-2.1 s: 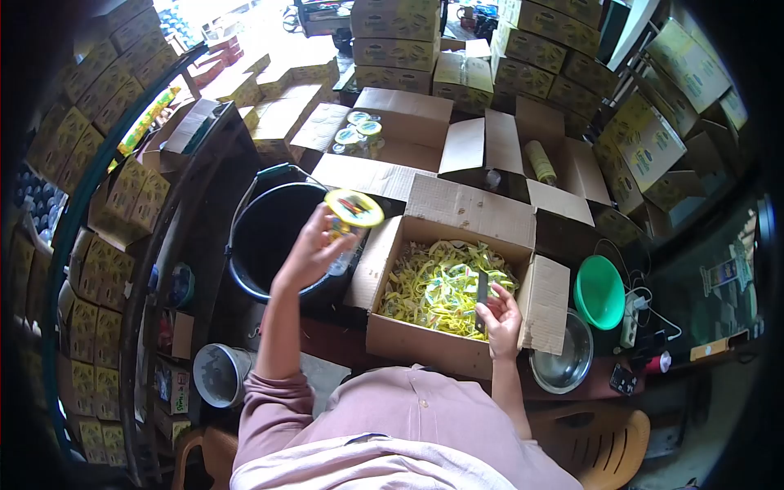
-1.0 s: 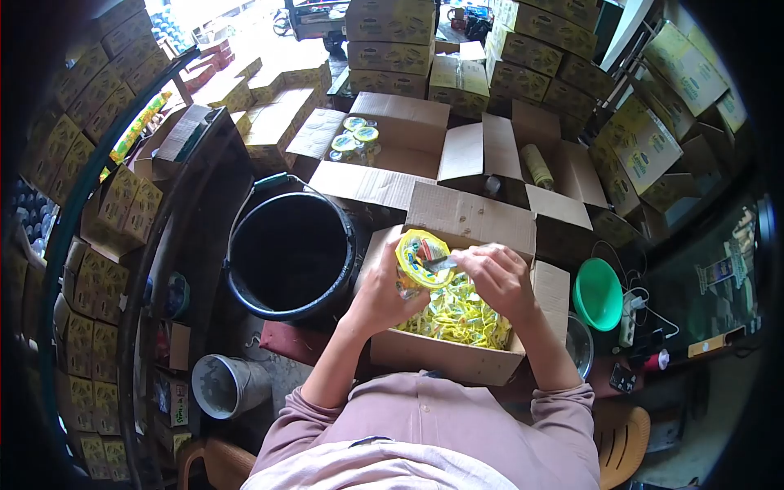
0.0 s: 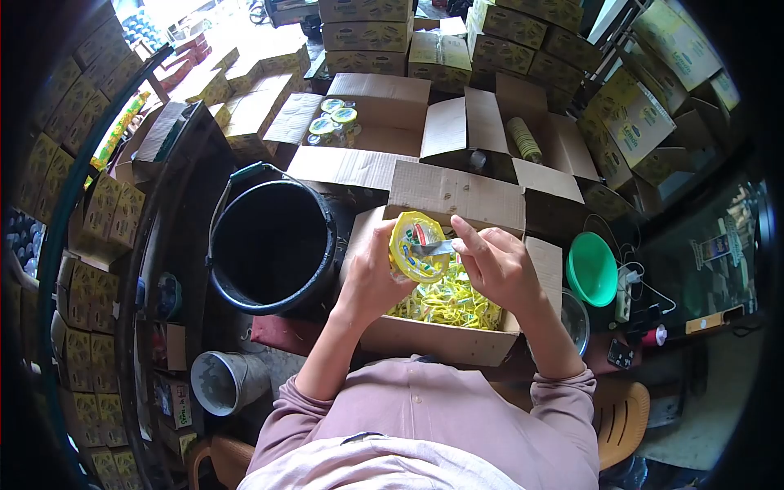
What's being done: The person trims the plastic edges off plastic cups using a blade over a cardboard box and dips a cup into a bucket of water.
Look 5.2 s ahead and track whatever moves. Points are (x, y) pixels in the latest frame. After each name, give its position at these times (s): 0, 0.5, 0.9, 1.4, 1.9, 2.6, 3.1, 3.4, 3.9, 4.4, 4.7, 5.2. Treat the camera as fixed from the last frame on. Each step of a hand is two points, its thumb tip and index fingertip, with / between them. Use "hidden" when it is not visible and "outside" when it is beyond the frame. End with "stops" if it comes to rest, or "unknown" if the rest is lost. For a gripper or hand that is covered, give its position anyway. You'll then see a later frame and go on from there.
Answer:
clear plastic cup with yellow rim: (415, 249) (417, 248) (416, 245) (416, 251) (414, 265) (426, 238) (432, 246) (436, 251) (435, 272) (445, 245) (439, 247) (449, 271)
flat metal blade: (436, 247) (436, 246) (434, 244) (442, 244) (441, 243) (458, 235) (458, 234) (459, 234) (475, 223) (484, 234) (486, 225) (486, 224)
left hand: (420, 270)/(401, 221) (423, 271)/(402, 221) (421, 272)/(402, 223) (422, 276)/(411, 231) (426, 293)/(437, 257) (428, 269)/(418, 212) (437, 277)/(422, 218) (438, 283)/(437, 230) (440, 306)/(460, 280) (440, 276)/(447, 218) (456, 265)/(438, 223) (455, 302)/(464, 266)
right hand: (465, 248)/(454, 216) (460, 248)/(448, 215) (455, 248)/(445, 217) (453, 245)/(444, 217) (457, 240)/(452, 215) (482, 235)/(476, 206) (469, 238)/(464, 207) (465, 241)/(464, 210) (467, 249)/(467, 216) (484, 232)/(491, 203) (477, 233)/(477, 203) (478, 240)/(479, 215)

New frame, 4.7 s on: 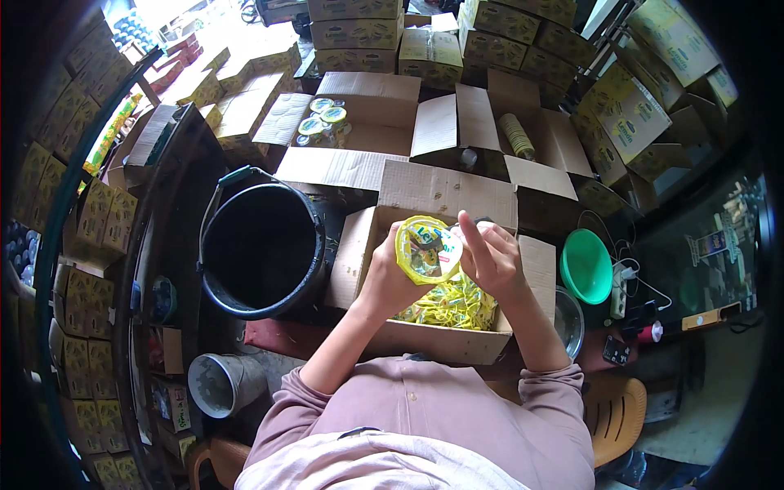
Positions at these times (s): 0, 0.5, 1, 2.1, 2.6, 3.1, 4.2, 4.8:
clear plastic cup with yellow rim: (426, 251) (436, 276) (428, 253) (433, 278) (422, 285) (420, 297) (415, 295) (423, 239)
flat metal blade: (473, 229) (473, 229) (462, 239) (470, 229) (452, 249) (446, 257) (480, 226) (480, 251)
left hand: (443, 270)/(425, 227) (443, 308)/(452, 271) (427, 282)/(424, 227) (442, 313)/(460, 266) (415, 314)/(445, 301) (391, 303)/(439, 320) (382, 291)/(428, 315) (429, 274)/(424, 218)
right hand: (464, 237)/(463, 208) (465, 244)/(465, 220) (472, 243)/(469, 217) (460, 248)/(461, 219) (453, 258)/(454, 236) (443, 275)/(446, 246) (491, 221)/(491, 224) (492, 268)/(488, 253)

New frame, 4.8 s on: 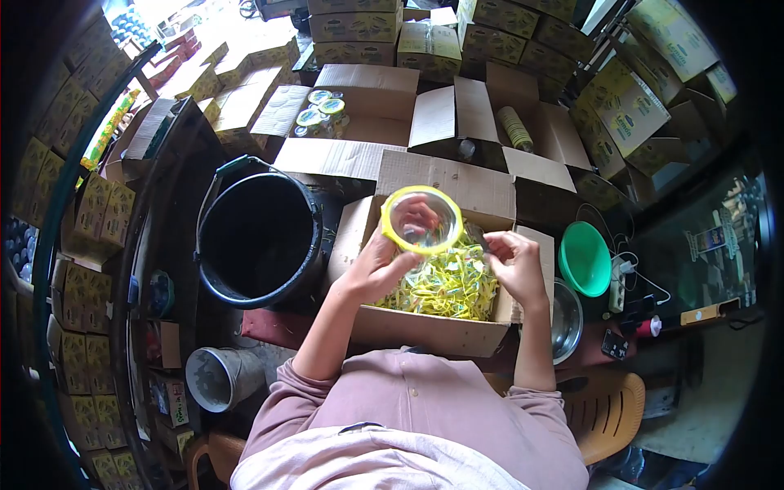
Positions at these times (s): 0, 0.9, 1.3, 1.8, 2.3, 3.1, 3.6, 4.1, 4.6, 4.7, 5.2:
clear plastic cup with yellow rim: (420, 223) (408, 224) (410, 233) (410, 233) (413, 233) (417, 233) (413, 231) (415, 232) (428, 241) (427, 240) (419, 235)
flat metal blade: (478, 238) (456, 246) (455, 247) (456, 246) (458, 241) (460, 233) (454, 232) (458, 233) (469, 224) (473, 230) (463, 245)
left hand: (427, 258)/(422, 202) (427, 258)/(394, 199) (435, 271)/(405, 213) (435, 268)/(399, 207) (442, 265)/(399, 211) (443, 266)/(402, 214) (441, 264)/(395, 213) (442, 265)/(400, 211) (447, 277)/(422, 218) (446, 274)/(420, 216) (439, 268)/(407, 212)
right hand: (490, 256)/(486, 240) (450, 258)/(462, 252) (447, 259)/(459, 252) (448, 259)/(458, 253) (451, 255)/(460, 245) (451, 248)/(461, 240) (449, 249)/(455, 241) (456, 247)/(461, 235) (469, 243)/(473, 228) (470, 245)/(475, 234) (457, 262)/(465, 256)

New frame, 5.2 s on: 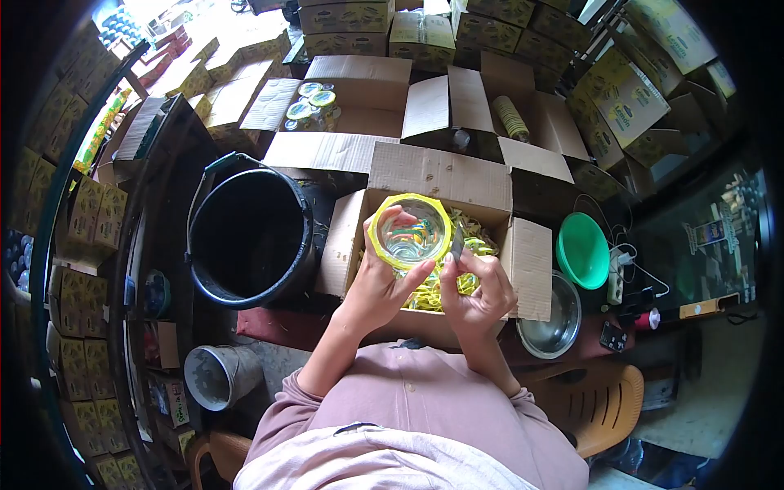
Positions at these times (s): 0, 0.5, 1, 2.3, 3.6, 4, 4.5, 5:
clear plastic cup with yellow rim: (410, 233) (416, 236) (417, 241) (425, 249) (422, 241) (415, 242) (422, 249) (405, 232)
flat metal blade: (457, 243) (459, 238) (460, 225) (463, 232) (461, 223) (457, 233) stops
left hand: (432, 267)/(397, 209) (437, 270)/(401, 213) (436, 275)/(407, 219) (438, 287)/(418, 226) (436, 277)/(418, 223) (429, 275)/(414, 224) (434, 283)/(427, 230) (420, 258)/(399, 206)
right hand: (451, 261)/(460, 255) (452, 257)/(460, 252) (455, 243)/(462, 234) (463, 249)/(466, 228) (455, 244)/(463, 231) (455, 248)/(460, 238) (461, 243)/(464, 228) (464, 248)/(466, 238)

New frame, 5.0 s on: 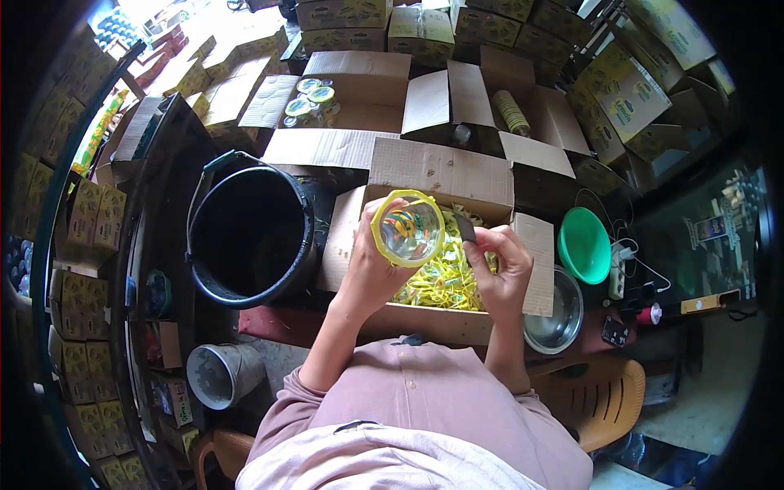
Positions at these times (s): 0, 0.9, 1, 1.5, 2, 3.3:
clear plastic cup with yellow rim: (408, 229) (408, 232) (409, 234) (409, 247) (417, 257) (423, 243)
flat metal blade: (466, 229) (461, 243) (462, 238) (461, 247) (462, 235) (468, 234)
left hand: (423, 255)/(401, 203) (427, 262)/(406, 211) (428, 265)/(408, 212) (439, 280)/(418, 223) (441, 289)/(427, 234) (434, 277)/(413, 215)
right hand: (467, 245)/(470, 235) (459, 254)/(465, 242) (459, 250)/(466, 238) (457, 261)/(465, 250) (457, 257)/(463, 243) (466, 253)/(472, 243)

